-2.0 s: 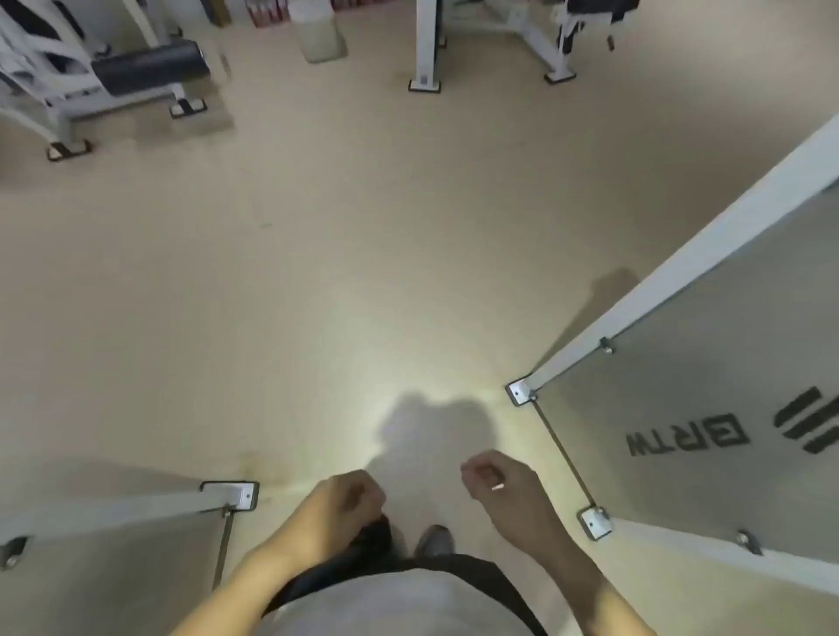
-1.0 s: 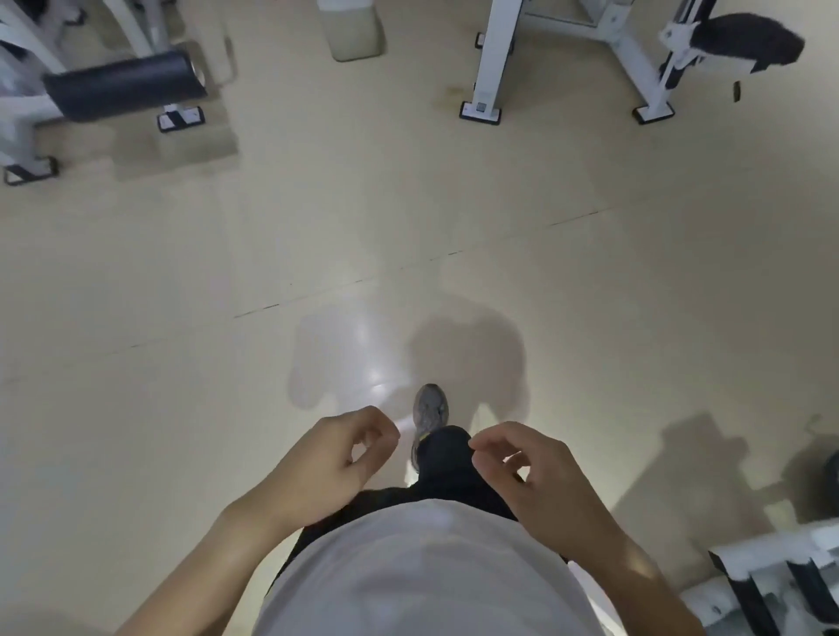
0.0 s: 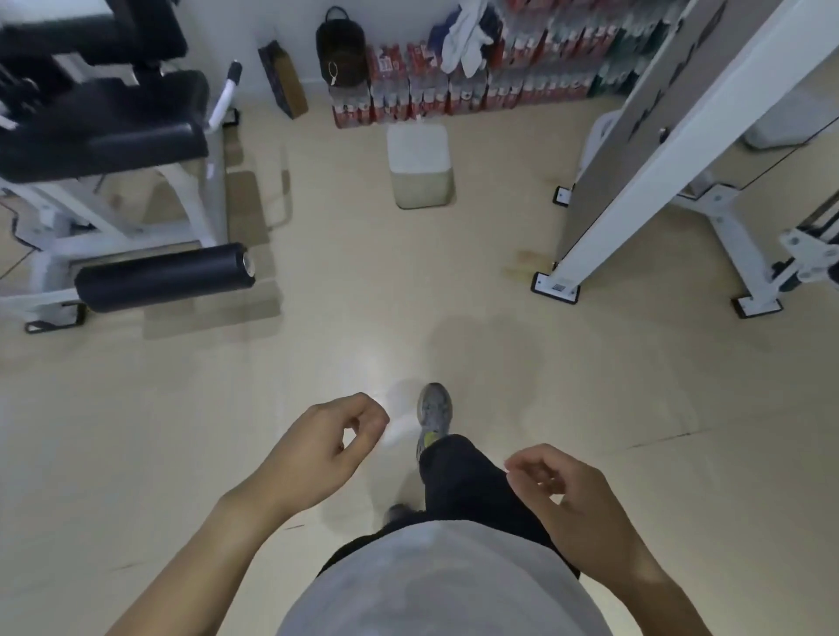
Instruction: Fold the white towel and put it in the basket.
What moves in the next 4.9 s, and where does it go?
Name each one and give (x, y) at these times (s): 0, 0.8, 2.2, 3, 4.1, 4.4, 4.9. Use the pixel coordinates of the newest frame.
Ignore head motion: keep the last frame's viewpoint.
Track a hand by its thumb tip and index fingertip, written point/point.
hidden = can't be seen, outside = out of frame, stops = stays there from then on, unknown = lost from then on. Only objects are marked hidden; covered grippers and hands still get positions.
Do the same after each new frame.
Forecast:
white towel: (459, 39) (459, 39) (459, 39) (452, 26) (400, 14) (399, 5) (401, 15)
left hand: (380, 421)/(385, 435) outside outside (446, 11)/(444, 14) outside outside outside
right hand: (510, 477)/(502, 478) outside outside (457, 5)/(463, 3) outside (406, 6)/outside (419, 11)/(419, 14)

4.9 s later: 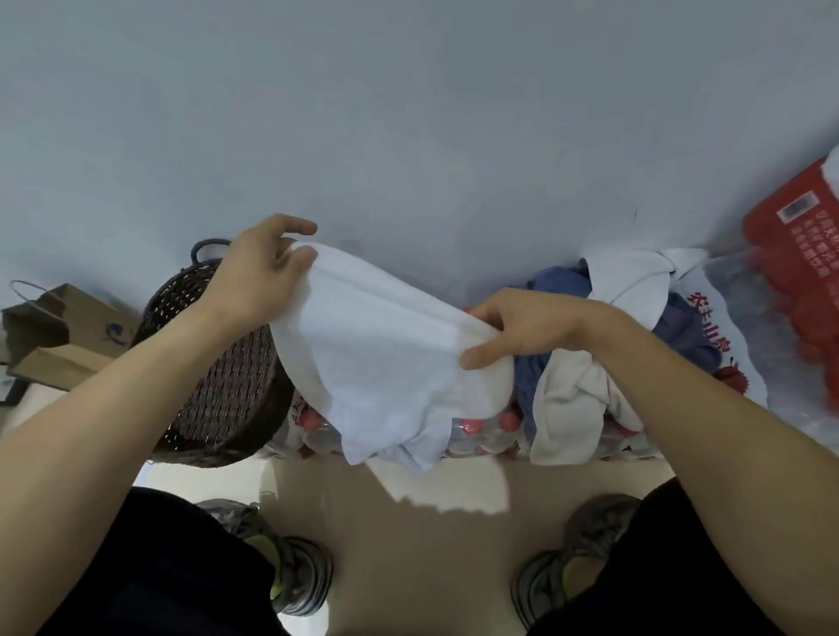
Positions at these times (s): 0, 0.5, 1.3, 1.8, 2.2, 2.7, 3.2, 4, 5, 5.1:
white towel: (387, 357) (410, 345) (428, 360) (379, 337) (376, 350) (429, 355) (420, 337) (410, 335) (395, 362) (393, 365)
left hand: (309, 244)/(318, 226) (315, 272)/(336, 256) (410, 343)/(399, 353) (321, 207)/(326, 212) (324, 239)/(318, 247) (446, 356)/(439, 275) (389, 282)/(383, 286) (408, 275)/(415, 292) (344, 313)/(327, 338) (350, 334)/(338, 351)
right hand: (457, 364)/(459, 355) (526, 321)/(521, 313) (447, 271)/(426, 269) (435, 391)/(437, 378) (426, 419)/(431, 407) (422, 302)/(420, 306) (488, 344)/(486, 330) (471, 375)/(474, 354) (482, 334)/(493, 334) (461, 335)/(469, 334)

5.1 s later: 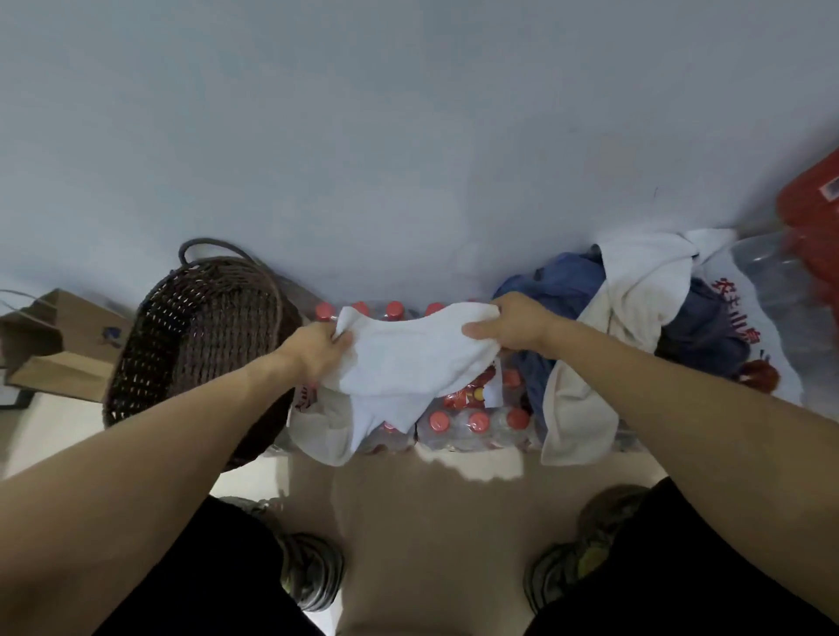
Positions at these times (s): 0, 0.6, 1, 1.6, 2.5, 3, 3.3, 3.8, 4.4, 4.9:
white towel: (393, 367) (412, 454) (413, 377) (418, 374) (414, 386) (411, 395) stops
left hand: (348, 334)/(337, 351) (386, 422)/(383, 437) (336, 321)/(335, 340) (339, 301)/(325, 311) (362, 415)/(352, 427) (338, 394)/(321, 402) (355, 410)/(337, 422) (341, 390)/(320, 406) (370, 446)/(345, 474) (360, 425)/(357, 454)
right hand: (465, 332)/(474, 330) (457, 442)/(463, 434) (484, 335)/(478, 335) (493, 311)/(503, 322) (473, 410)/(516, 398) (501, 390)/(512, 403) (467, 402)/(498, 404) (487, 399)/(514, 393) (474, 398)/(509, 382) (438, 454)/(477, 453)

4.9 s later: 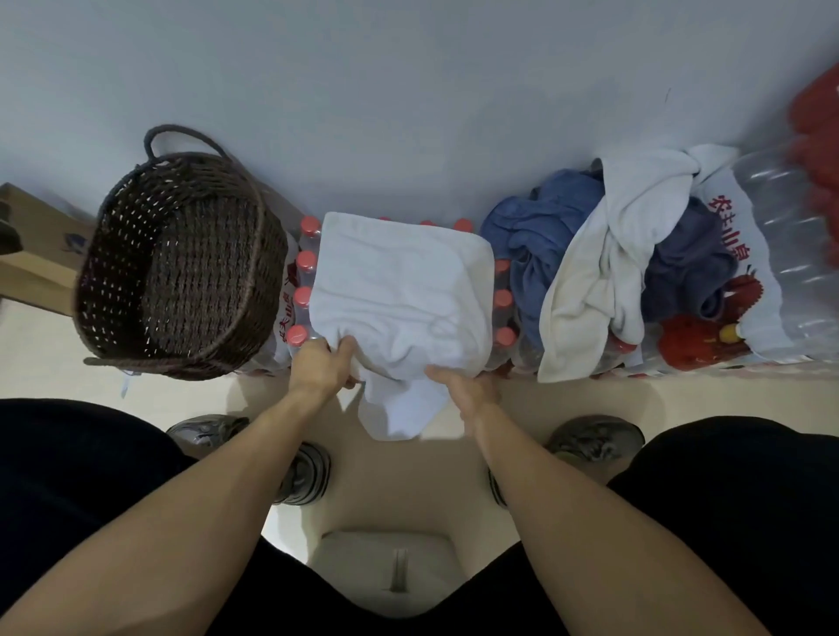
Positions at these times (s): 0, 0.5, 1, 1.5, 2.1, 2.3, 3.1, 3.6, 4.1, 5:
white towel: (401, 312) (401, 309) (404, 299) (402, 302) (401, 283) (401, 287) (395, 261) (399, 275) (406, 269) (409, 287)
left hand: (348, 338)/(344, 367) (322, 279)/(326, 313) (351, 318)/(330, 263) (343, 324)/(339, 332) (327, 322)/(338, 274) (323, 270)/(332, 253) (317, 218)/(320, 202) (321, 273)/(293, 285) (347, 207)/(331, 241) (343, 235)/(335, 226)
right hand: (425, 368)/(462, 373) (464, 326)/(472, 329) (453, 326)/(483, 288) (466, 317)/(472, 331) (467, 293)/(472, 249) (491, 271)/(499, 252) (507, 244)/(516, 247) (502, 281)/(487, 276) (461, 271)/(467, 309) (466, 287)/(482, 247)

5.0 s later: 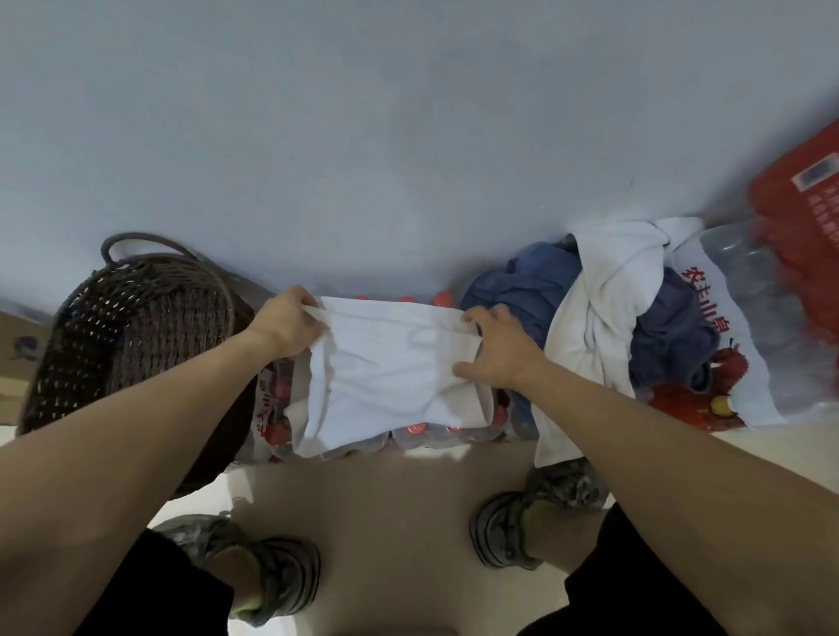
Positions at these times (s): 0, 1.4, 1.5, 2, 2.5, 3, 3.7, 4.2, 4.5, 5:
white towel: (393, 371) (389, 364) (388, 362) (394, 359) (378, 371) (370, 374) (374, 376) (366, 378) stops
left hand: (320, 321)/(312, 312) (300, 293)/(286, 319) (300, 290)/(286, 316) (308, 315)/(288, 314) (331, 443)/(293, 429) (300, 444)/(287, 457) (313, 467)/(298, 475) (299, 472)/(277, 463) (300, 477)/(287, 502) (294, 471)/(271, 475)
right hand: (452, 369)/(465, 324) (458, 294)/(470, 306) (459, 289)/(471, 305) (482, 267)/(489, 277) (341, 331)/(326, 318) (333, 315)/(319, 293) (339, 315)/(317, 291) (319, 301)/(332, 278) (305, 306)/(310, 300) (316, 307)/(323, 289)

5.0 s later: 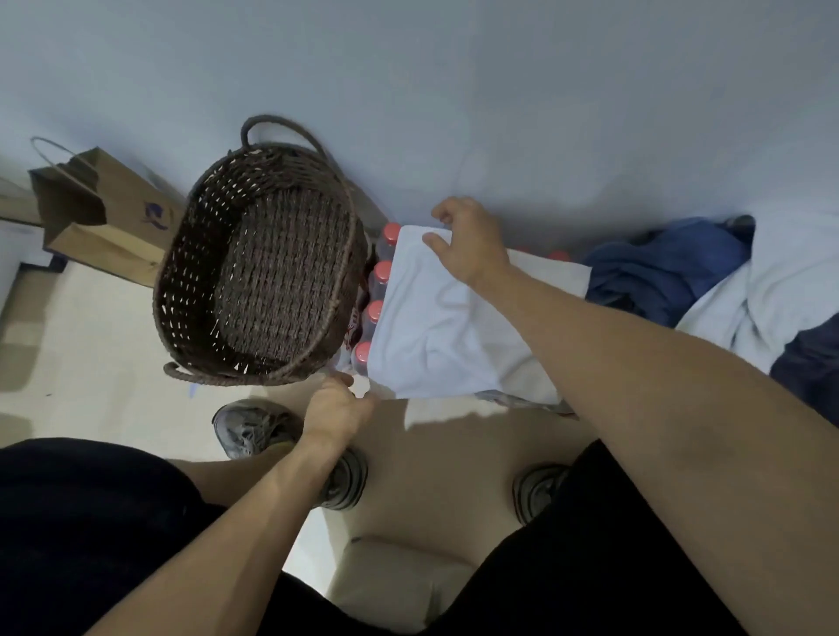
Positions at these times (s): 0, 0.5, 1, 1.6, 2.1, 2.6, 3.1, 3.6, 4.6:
white towel: (459, 321) (474, 324) (478, 329) (476, 321) (487, 336) (489, 334) (484, 336) (491, 337) (485, 327)
left hand: (377, 391)/(353, 387) (412, 304)/(409, 262) (479, 303)/(502, 267) (524, 312)/(538, 272) (548, 293)/(559, 258) (569, 274)/(573, 250) (565, 275)/(572, 258) (582, 267)/(582, 258) (480, 410)/(498, 371)
right hand: (430, 237)/(439, 219) (532, 346)/(561, 354) (539, 382)/(551, 368) (519, 410)/(545, 382) (544, 415)/(561, 417) (553, 418)/(583, 447) (540, 403)/(548, 406) (565, 414)/(556, 425) (561, 393)/(588, 370)

